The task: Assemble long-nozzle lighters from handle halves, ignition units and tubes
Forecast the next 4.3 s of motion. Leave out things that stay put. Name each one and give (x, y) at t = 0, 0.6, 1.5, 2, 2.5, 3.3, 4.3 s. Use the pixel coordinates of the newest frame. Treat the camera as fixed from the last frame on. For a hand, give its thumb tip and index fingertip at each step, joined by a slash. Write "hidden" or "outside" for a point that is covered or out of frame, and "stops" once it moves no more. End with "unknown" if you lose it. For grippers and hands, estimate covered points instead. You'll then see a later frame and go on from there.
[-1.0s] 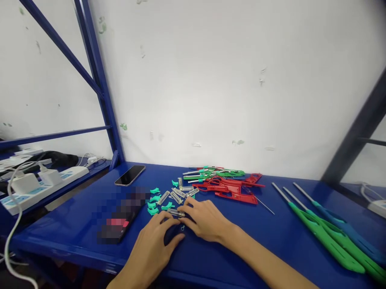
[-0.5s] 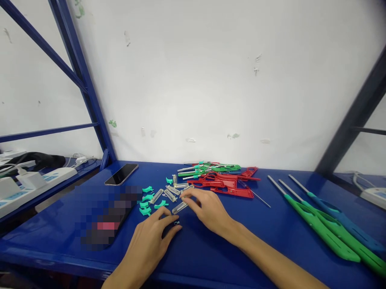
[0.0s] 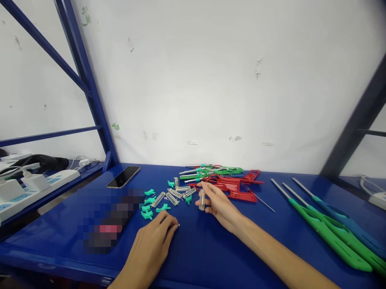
clear plastic lighter fuel tank: (202, 200) (188, 206) (172, 224) (172, 224) (172, 224) (174, 224) (176, 228)
tiny valve adjuster ring: (179, 226) (167, 215) (168, 223) (169, 223) (170, 223) (171, 224) (173, 227)
left hand: (173, 223)/(178, 230) (166, 212)/(168, 219) (168, 219)/(172, 219) (169, 220)/(168, 220) (170, 224)/(169, 220) (172, 225)/(173, 223) (171, 227)/(175, 227)
right hand: (200, 181)/(196, 187) (183, 209)/(185, 203) (171, 228)/(168, 226) (171, 229)/(172, 225) (171, 228)/(172, 226) (173, 220)/(170, 227) (175, 221)/(173, 237)

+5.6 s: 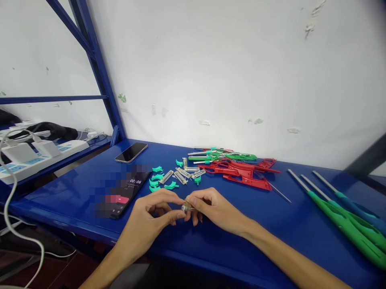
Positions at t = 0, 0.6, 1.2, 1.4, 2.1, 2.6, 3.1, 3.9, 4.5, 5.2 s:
left hand: (186, 210)/(186, 204) (186, 208)/(187, 207) (185, 207)/(188, 206) (184, 207)/(187, 203) (183, 207)/(187, 203) (183, 208)/(186, 203) (181, 203)/(184, 203) stops
right hand: (186, 197)/(185, 220) (186, 197)/(188, 218) (187, 196)/(190, 217) (187, 195)/(190, 217) (187, 195)/(190, 217) (185, 195)/(189, 217) (185, 193)/(187, 214) stops

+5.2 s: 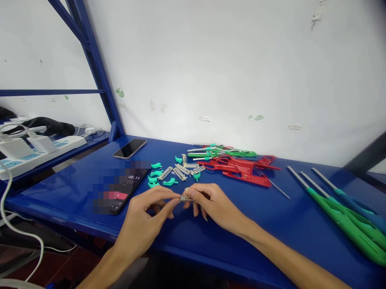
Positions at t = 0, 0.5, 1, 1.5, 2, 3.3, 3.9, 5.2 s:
clear plastic lighter fuel tank: (187, 198) (187, 199) (187, 199) (190, 203) (194, 206) (196, 207) (196, 207) (213, 188)
green lighter handle half: (242, 154) (242, 154) (242, 154) (242, 154) (242, 154) (242, 154) (239, 150) (172, 182)
left hand: (179, 199)/(182, 200) (178, 199)/(182, 201) (177, 200)/(183, 204) (179, 199)/(181, 203) (181, 200)/(181, 205) (182, 204)/(185, 207) (183, 204)/(185, 209) (160, 179)/(175, 206)
right hand: (183, 189)/(185, 208) (184, 190)/(185, 208) (183, 190)/(184, 208) (193, 182)/(187, 191) (219, 168)/(220, 163) (210, 168)/(207, 156) (237, 146)/(232, 142) (207, 188)/(203, 170)

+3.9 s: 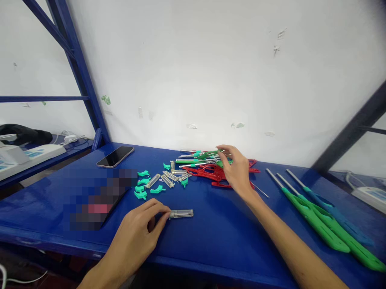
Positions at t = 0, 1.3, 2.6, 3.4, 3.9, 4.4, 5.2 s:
clear plastic lighter fuel tank: (182, 214) (196, 194) stops
green lighter handle half: (222, 156) (158, 190) (157, 198) (174, 202) (181, 209) (176, 197) (176, 197)
green lighter handle half: hidden (227, 158) (227, 158) (228, 160) (216, 154) (181, 203) (199, 234)
left hand: (170, 212)/(172, 217) (146, 188)/(161, 214) (149, 186)/(150, 181) (170, 209)/(165, 193) (167, 204)/(167, 192) (162, 203)/(163, 190) (175, 227)/(181, 221)
right hand: (220, 152)/(216, 148) (192, 194)/(189, 177) (207, 165)/(205, 170) (220, 160)/(220, 163) (238, 143)/(236, 156) (201, 207)/(197, 194) (209, 210)/(202, 209)

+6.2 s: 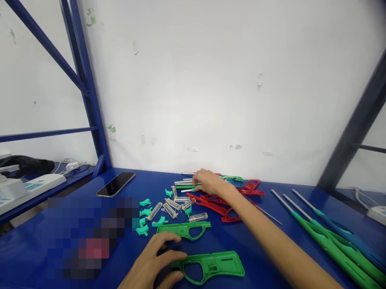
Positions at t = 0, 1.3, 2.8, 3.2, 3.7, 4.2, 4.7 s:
metal nozzle tube with teal collar and wires: (195, 181) (206, 148) (185, 245) (184, 256) (169, 261) (158, 261) (158, 260)
right hand: (193, 188)/(191, 181) (212, 153)/(211, 154) (200, 257)/(203, 257) (195, 268)/(200, 263) (178, 256)/(187, 268) (197, 267)/(198, 254) (202, 284)/(198, 260)

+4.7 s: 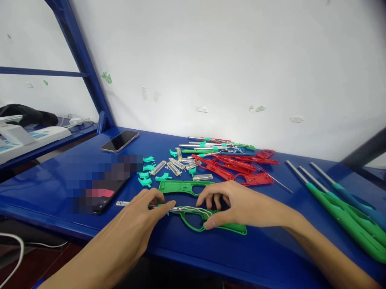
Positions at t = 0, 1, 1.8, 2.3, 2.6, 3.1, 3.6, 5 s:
teal plastic trigger: (144, 176) (144, 176) (144, 176) (144, 176) (144, 176) (148, 184) (149, 183) (165, 206)
left hand: (156, 209)/(177, 203) (166, 215)/(179, 207) (168, 217)/(191, 214) (172, 217)/(192, 212) (163, 196)/(170, 187) (149, 183)/(147, 183) (148, 182)/(148, 181) (168, 200)/(172, 203)
right hand: (202, 232)/(198, 211) (211, 224)/(213, 214) (208, 226)/(213, 213) (210, 227)/(213, 214) (210, 224)/(213, 214) (211, 236)/(216, 220) (209, 224)/(216, 220) (206, 219)/(212, 217)

